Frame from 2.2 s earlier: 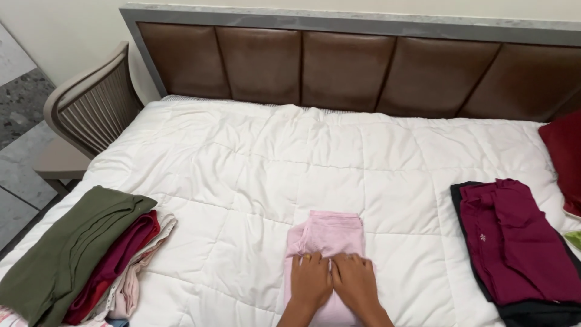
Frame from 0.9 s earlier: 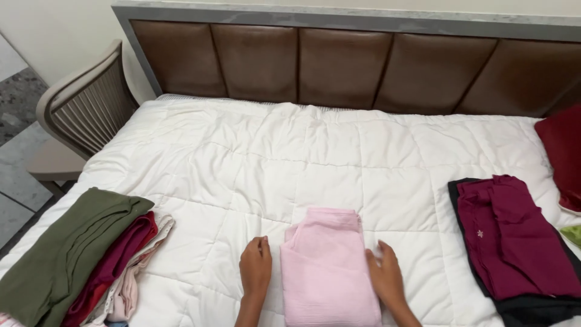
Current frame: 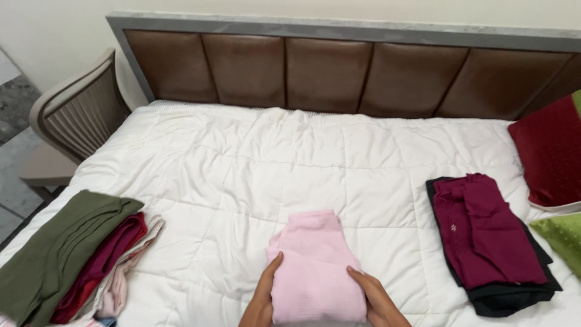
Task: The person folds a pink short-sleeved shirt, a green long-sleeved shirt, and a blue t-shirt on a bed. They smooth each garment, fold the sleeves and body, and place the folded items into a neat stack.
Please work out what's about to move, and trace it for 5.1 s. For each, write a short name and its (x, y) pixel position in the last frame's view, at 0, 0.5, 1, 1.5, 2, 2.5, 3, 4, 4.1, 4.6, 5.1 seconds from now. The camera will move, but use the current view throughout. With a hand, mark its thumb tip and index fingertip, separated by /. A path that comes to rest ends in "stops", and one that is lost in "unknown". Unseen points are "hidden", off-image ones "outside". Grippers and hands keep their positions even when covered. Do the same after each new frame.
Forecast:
folded light pink garment: (316, 271) (465, 233) (497, 233) (499, 235) (487, 227) stops
olive green t-shirt: (62, 253) (62, 253) (62, 253) (62, 253) (62, 253) (62, 253) (62, 253) (101, 203) (147, 181) (330, 248) (337, 247)
left hand: (283, 254)/(294, 261) (421, 203)/(414, 189) (471, 222)/(454, 214) (470, 228)/(437, 215) (495, 259)/(492, 234) (457, 254)/(458, 223) (230, 238)/(221, 206) (86, 187)/(86, 188) (128, 161)/(130, 164) (283, 244)/(286, 243) (327, 267)/(327, 249)
right hand: (350, 267)/(343, 270) (497, 220)/(496, 223) (529, 245)/(529, 251) (544, 241)/(561, 248) (493, 246)/(495, 225) (491, 238)/(496, 221) (323, 277)/(320, 259) (326, 281)/(322, 263) (327, 280)/(325, 259) (372, 250)/(362, 252) (349, 263)/(350, 247)

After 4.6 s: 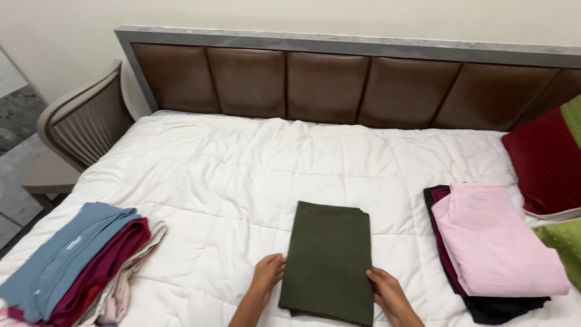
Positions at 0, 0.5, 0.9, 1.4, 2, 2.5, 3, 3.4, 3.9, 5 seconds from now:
olive green t-shirt: (329, 262) (335, 260) (342, 263) (359, 262) (356, 194) (340, 215) (313, 221) (314, 229) (319, 229) (321, 237)
left hand: (280, 256)/(284, 256) (325, 282)/(325, 262) (295, 269)/(285, 257) (308, 261)/(309, 255) (278, 135)/(264, 129) (314, 263)/(307, 263) (262, 236)/(263, 239) (263, 270)/(257, 277) (273, 263)/(266, 245) (317, 289)/(314, 298)
right hand: (372, 264)/(362, 266) (348, 277)/(350, 261) (364, 269)/(365, 261) (406, 249)/(396, 245) (408, 212)/(394, 201) (377, 251)/(374, 249) (340, 272)/(342, 269) (362, 279)/(369, 270) (363, 268)/(370, 248) (368, 269)/(361, 265)

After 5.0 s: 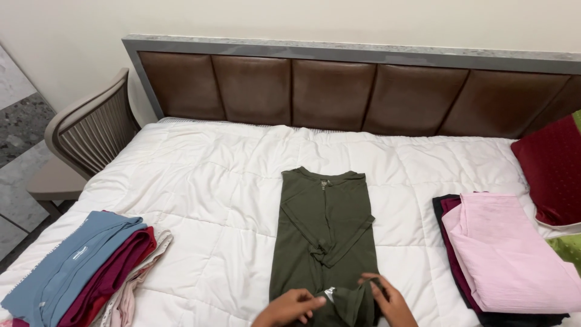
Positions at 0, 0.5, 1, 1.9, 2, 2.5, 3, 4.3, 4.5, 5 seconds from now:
olive green t-shirt: (325, 247) (323, 248) (327, 258) (345, 53) (363, 91) (315, 227) (313, 244) (306, 242) (307, 239) (312, 244)
left hand: (321, 301)/(317, 310) (315, 314)/(316, 306) (289, 322)/(298, 301) (262, 28)/(282, 21) (263, 79)/(281, 69) (274, 297)/(281, 294) outside/(275, 311) (222, 281)/(210, 274) (211, 273)/(203, 275) (277, 307)/(279, 272)
right hand: (374, 281)/(366, 276) (374, 290)/(368, 277) outside/(416, 316) (493, 46)/(492, 36) (459, 114)/(456, 94) (375, 311)/(357, 285) outside/(357, 318) (388, 296)/(392, 285) (409, 284)/(409, 281) (368, 300)/(377, 281)

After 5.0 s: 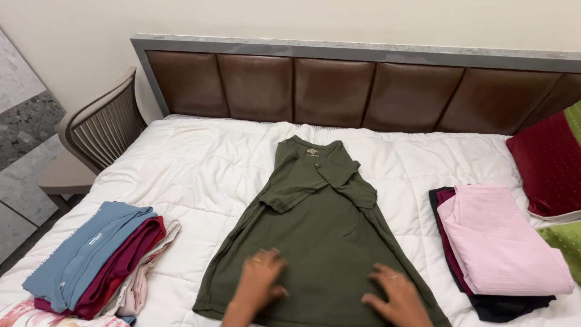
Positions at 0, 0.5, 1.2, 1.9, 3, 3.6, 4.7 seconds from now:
olive green t-shirt: (316, 234) (315, 234) (315, 245) (317, 223) (311, 232) (304, 232) (311, 225)
left hand: (283, 294)/(284, 260) (311, 309)/(320, 295) (306, 318)/(308, 320) (285, 235)/(270, 219) (218, 222)/(220, 238) (211, 229)/(196, 216) (209, 221)/(198, 215)
right hand: (371, 287)/(379, 270) (362, 318)/(345, 290) (351, 318)/(355, 323) (365, 236)/(364, 219) (423, 244)/(417, 247) (396, 238)/(402, 222) (407, 209)/(411, 195)

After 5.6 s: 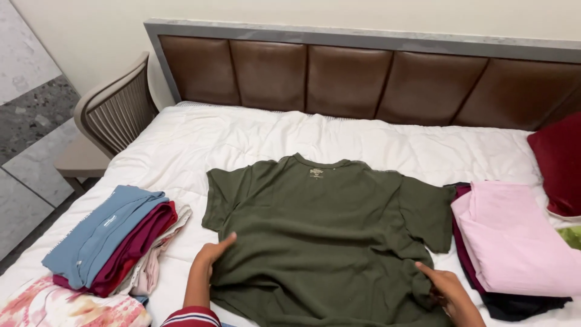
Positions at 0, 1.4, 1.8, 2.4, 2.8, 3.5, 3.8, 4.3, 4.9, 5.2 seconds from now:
olive green t-shirt: (322, 245) (331, 256) (345, 215) (349, 192) (346, 151) (331, 223) (332, 224) (330, 232) (326, 230) (325, 231)
left hand: (227, 230)/(221, 249) (233, 253)/(235, 267) (196, 161)/(203, 159) (162, 115)/(166, 117) (175, 109)/(176, 110) (222, 241)/(221, 248) (207, 236)/(209, 236) (209, 239)/(207, 242) (188, 242)/(174, 242) (191, 248)/(177, 251)
right hand: (421, 264)/(425, 280) (451, 285)/(440, 297) (519, 196)/(507, 198) (560, 145)/(544, 148) (540, 131)/(526, 131) (441, 262)/(441, 274) (457, 262)/(453, 269) (442, 262)/(449, 274) (449, 262)/(471, 247) (443, 264)/(465, 249)

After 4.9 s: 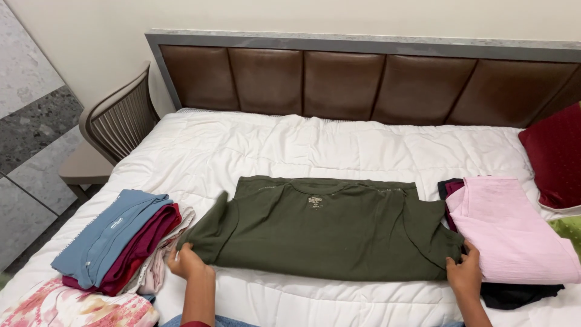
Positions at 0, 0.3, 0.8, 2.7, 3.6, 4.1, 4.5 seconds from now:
olive green t-shirt: (325, 230) (324, 230) (326, 227) (334, 236) (369, 161) (363, 168) (351, 131)
left hand: (189, 245)/(176, 245) (192, 251)/(179, 254) (291, 241)/(288, 221) (333, 197)/(322, 198) (297, 84)/(283, 95) (303, 97)/(278, 82) (285, 111)/(264, 92)
right hand: (447, 258)/(468, 242) (441, 260)/(462, 245) (373, 258)/(375, 237) unknown

